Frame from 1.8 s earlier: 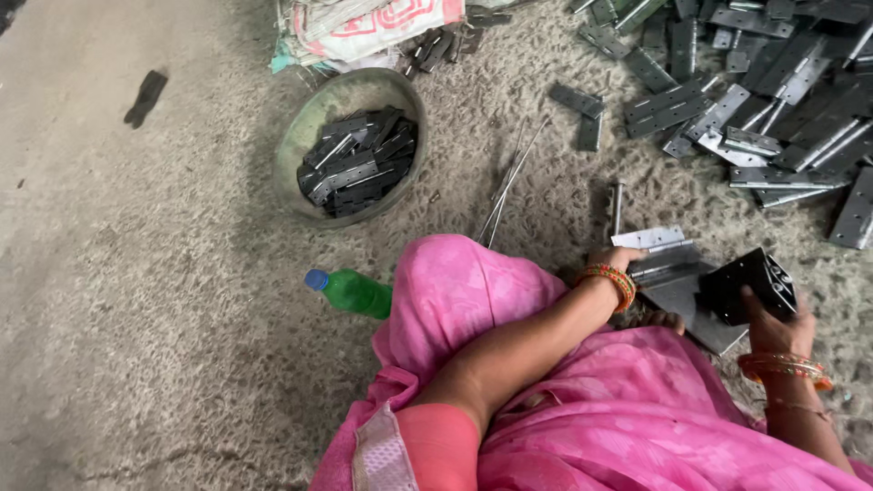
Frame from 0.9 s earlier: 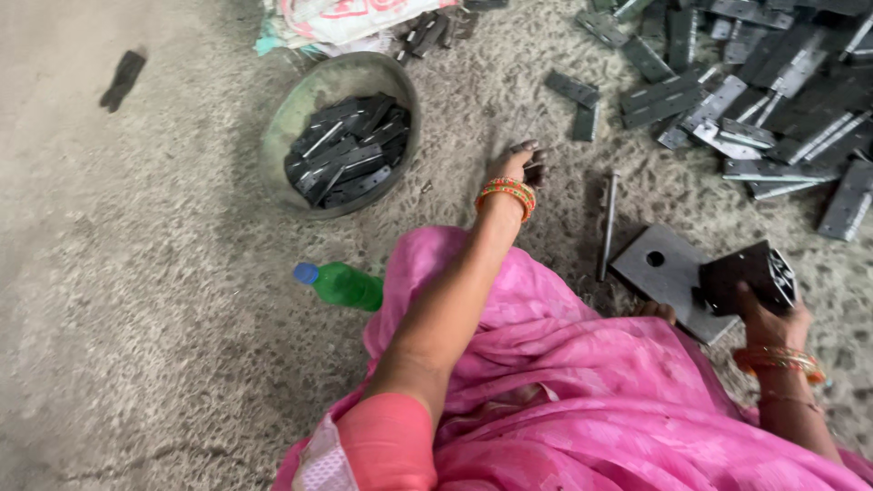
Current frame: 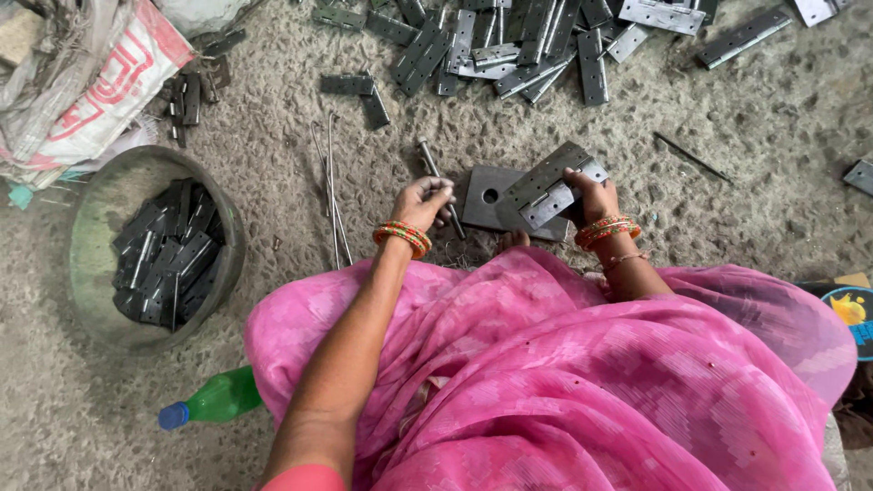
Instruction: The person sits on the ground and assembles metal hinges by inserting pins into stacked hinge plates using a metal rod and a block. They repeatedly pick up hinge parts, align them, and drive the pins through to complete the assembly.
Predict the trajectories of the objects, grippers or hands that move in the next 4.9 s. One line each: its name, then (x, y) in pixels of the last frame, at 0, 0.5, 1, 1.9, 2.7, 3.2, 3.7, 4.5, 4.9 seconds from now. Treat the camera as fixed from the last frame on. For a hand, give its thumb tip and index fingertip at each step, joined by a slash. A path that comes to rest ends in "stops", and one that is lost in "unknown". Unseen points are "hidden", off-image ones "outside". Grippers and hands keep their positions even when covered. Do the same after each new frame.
thick stack of metal hinges: (554, 187) (532, 207) (520, 208) (520, 216) hidden hidden hidden hidden hidden
bent wire hook: (331, 191) (331, 191) (331, 191) (331, 191) (331, 191) (331, 191) (331, 191) (326, 165) (335, 132)
left hand: (447, 189)/(451, 187) (502, 211)/(507, 215) (512, 226)/(511, 207) (519, 237)/(513, 219) (281, 185)/(272, 181) (400, 181)/(404, 180) (399, 164)/(401, 164) (358, 210)/(350, 218) (352, 170)/(352, 180)
right hand: (566, 169)/(577, 172) (538, 186)/(549, 182) (524, 189)/(533, 199) (537, 187)/(520, 193) (548, 181)/(537, 178) (532, 239)/(533, 228) (518, 278)/(511, 267) (586, 178)/(588, 169) (550, 192)/(554, 180)

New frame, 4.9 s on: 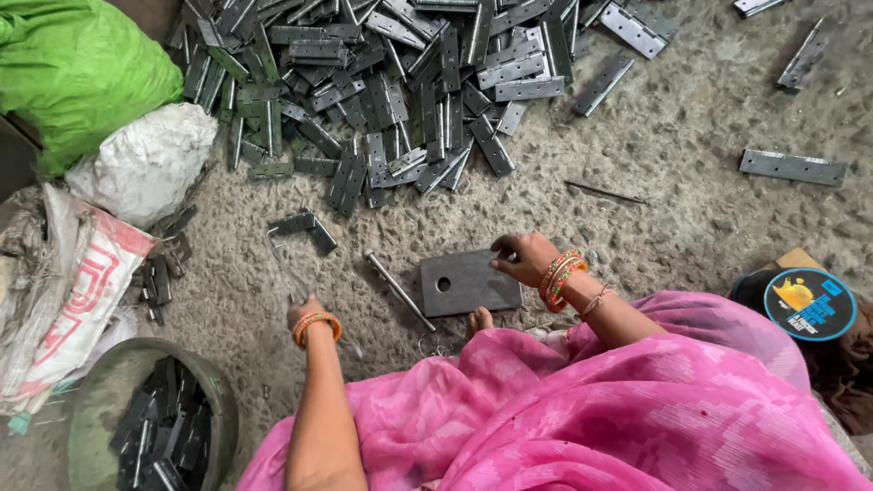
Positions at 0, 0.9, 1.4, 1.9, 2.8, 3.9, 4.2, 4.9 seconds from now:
bent wire hook: (289, 273) (509, 201) (497, 74) (456, 177) (429, 212) (358, 212) (339, 227) (275, 53)
bunch of loose metal hinges: (521, 75) (521, 75) (521, 75) (522, 155) (498, 207) (463, 229) stops
left hand: (316, 298)/(319, 306) (472, 276)/(475, 229) (469, 147)/(474, 108) (405, 250)/(427, 210) (375, 282)/(389, 245) (354, 303)/(335, 258) (339, 313)/(320, 271) (280, 78)/(283, 83)
right hand: (494, 263)/(496, 250) (506, 215)/(522, 196) (512, 206)/(539, 182) (531, 199)/(554, 176) (664, 147)/(654, 141) (645, 145)/(635, 144) (638, 149)/(626, 148) (608, 168)/(598, 166)

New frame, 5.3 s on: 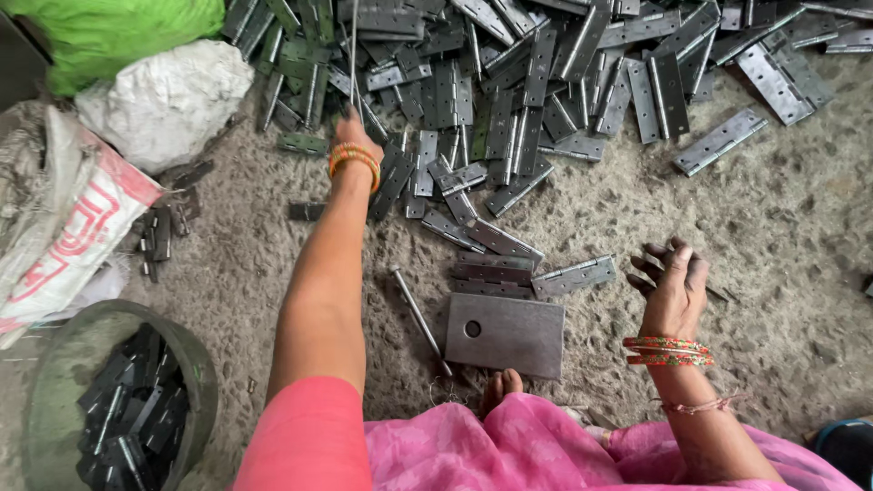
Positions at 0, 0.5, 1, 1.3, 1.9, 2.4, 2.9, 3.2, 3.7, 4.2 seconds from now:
bent wire hook: (353, 55) (382, 206) (375, 73) (407, 61) (472, 280) (401, 114) (429, 97) (417, 165) (375, 256) (447, 215)
bunch of loose metal hinges: (505, 267) (505, 267) (505, 267) (505, 267) (504, 250) (513, 257) (513, 257) (513, 257) (476, 231) (486, 232)
left hand: (366, 139)/(349, 102) (349, 305)/(353, 251) (367, 150)/(361, 104) (416, 151)/(397, 101) (414, 368)/(431, 305) (388, 199)/(378, 152) (419, 191)/(412, 135) (399, 251)/(393, 198) (358, 348)/(354, 297) (406, 322)/(412, 266)
right hand: (690, 250)/(674, 241) (682, 246)/(667, 237) (677, 246)/(660, 238) (670, 245)/(654, 237) (661, 238)/(646, 233) (659, 239)/(642, 233) stops

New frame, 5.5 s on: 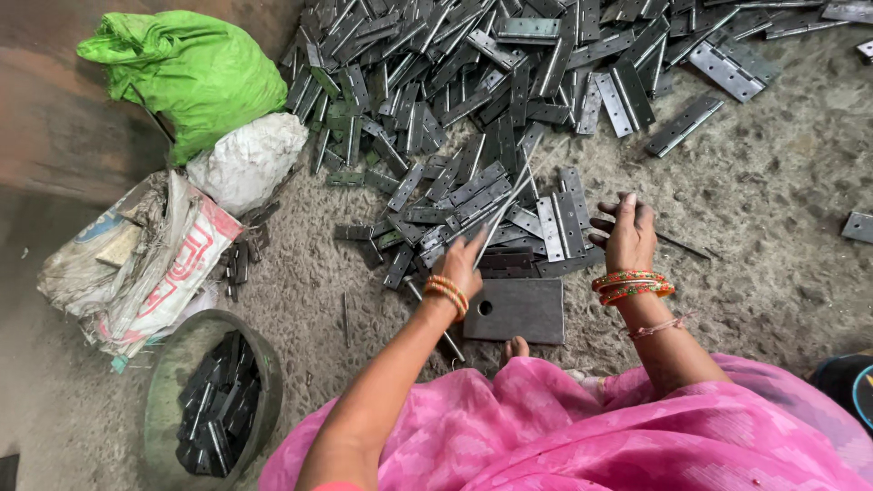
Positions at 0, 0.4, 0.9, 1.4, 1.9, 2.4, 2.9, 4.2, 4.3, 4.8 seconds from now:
bent wire hook: (502, 211) (452, 243) (376, 151) (400, 128) (440, 255) (347, 172) (362, 206) (367, 259) (363, 268) (364, 196)
left hand: (470, 275)/(482, 227) (405, 313)/(419, 269) (365, 221)/(360, 188) (411, 180)/(399, 159) (424, 331)/(422, 281) (358, 238)/(345, 215) (379, 268)/(365, 240) (354, 320)/(344, 287) (355, 329)/(345, 296) (369, 246)/(357, 223)

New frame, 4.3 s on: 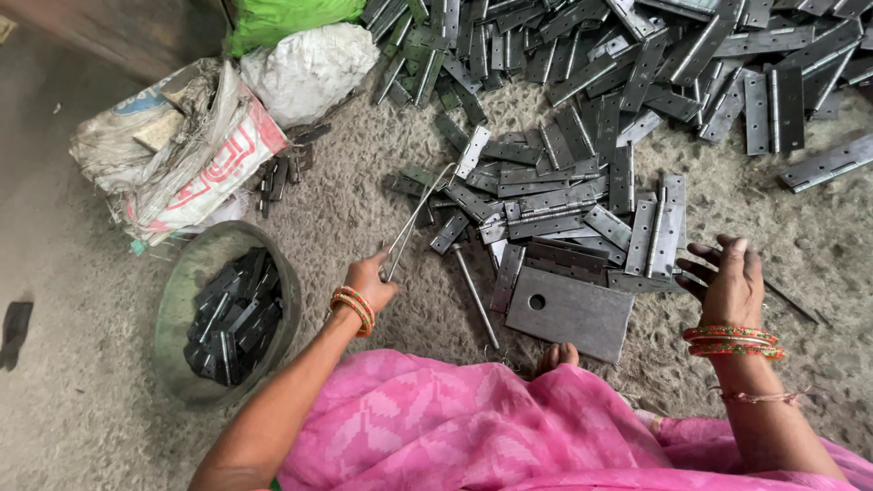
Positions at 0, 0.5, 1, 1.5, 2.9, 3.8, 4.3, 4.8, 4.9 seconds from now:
bent wire hook: (413, 221) (434, 143) (389, 221) (342, 254) (363, 297) stops
left hand: (391, 283)/(388, 246) (423, 199)/(416, 171) (368, 278)/(362, 244) (354, 298)/(344, 293) (359, 274)/(360, 242) (620, 390)/(622, 372) (547, 396)/(560, 388) (564, 397)/(573, 388) (558, 377)/(565, 368)
right hand: (744, 240)/(720, 236) (743, 234)/(719, 229) (746, 228)/(719, 224) (768, 246)/(734, 245) (746, 297)/(711, 279) (668, 321)/(677, 304) (672, 323)/(679, 306) (675, 314)/(679, 298) (647, 300)/(652, 285)

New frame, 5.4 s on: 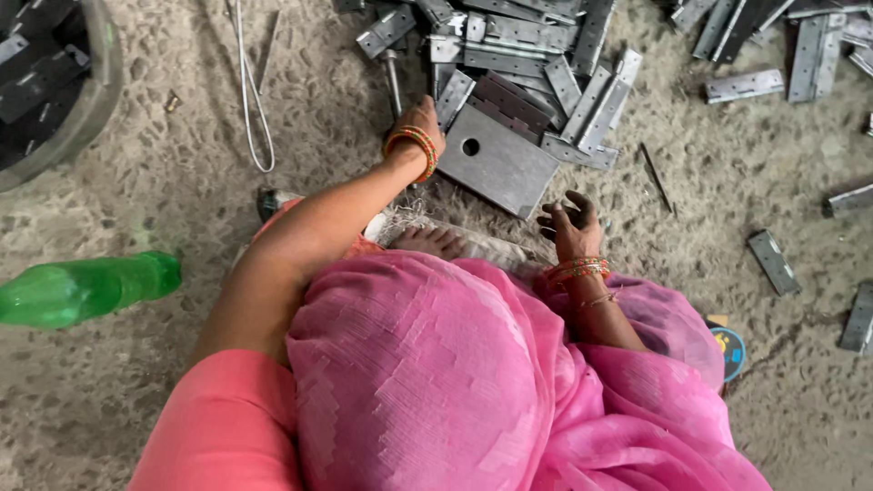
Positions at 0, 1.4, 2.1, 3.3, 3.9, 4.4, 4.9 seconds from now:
steel butt hinge: (453, 98) (520, 201) (516, 187) (506, 161) stops
steel butt hinge: (386, 30) (386, 30) (386, 30) hidden (468, 69) (513, 171) (517, 185)
left hand: (437, 127)/(429, 108) (504, 220)/(494, 209) (502, 189)/(498, 180) (432, 102)/(432, 88) (466, 98)/(455, 81) (482, 195)/(480, 182) (505, 180)/(496, 178)
right hand: (556, 204)/(565, 191) (523, 195)/(518, 197) (530, 195)/(524, 183) (540, 190)/(545, 178) (542, 187)/(544, 172) (527, 185)/(518, 182) (525, 188)/(522, 179)

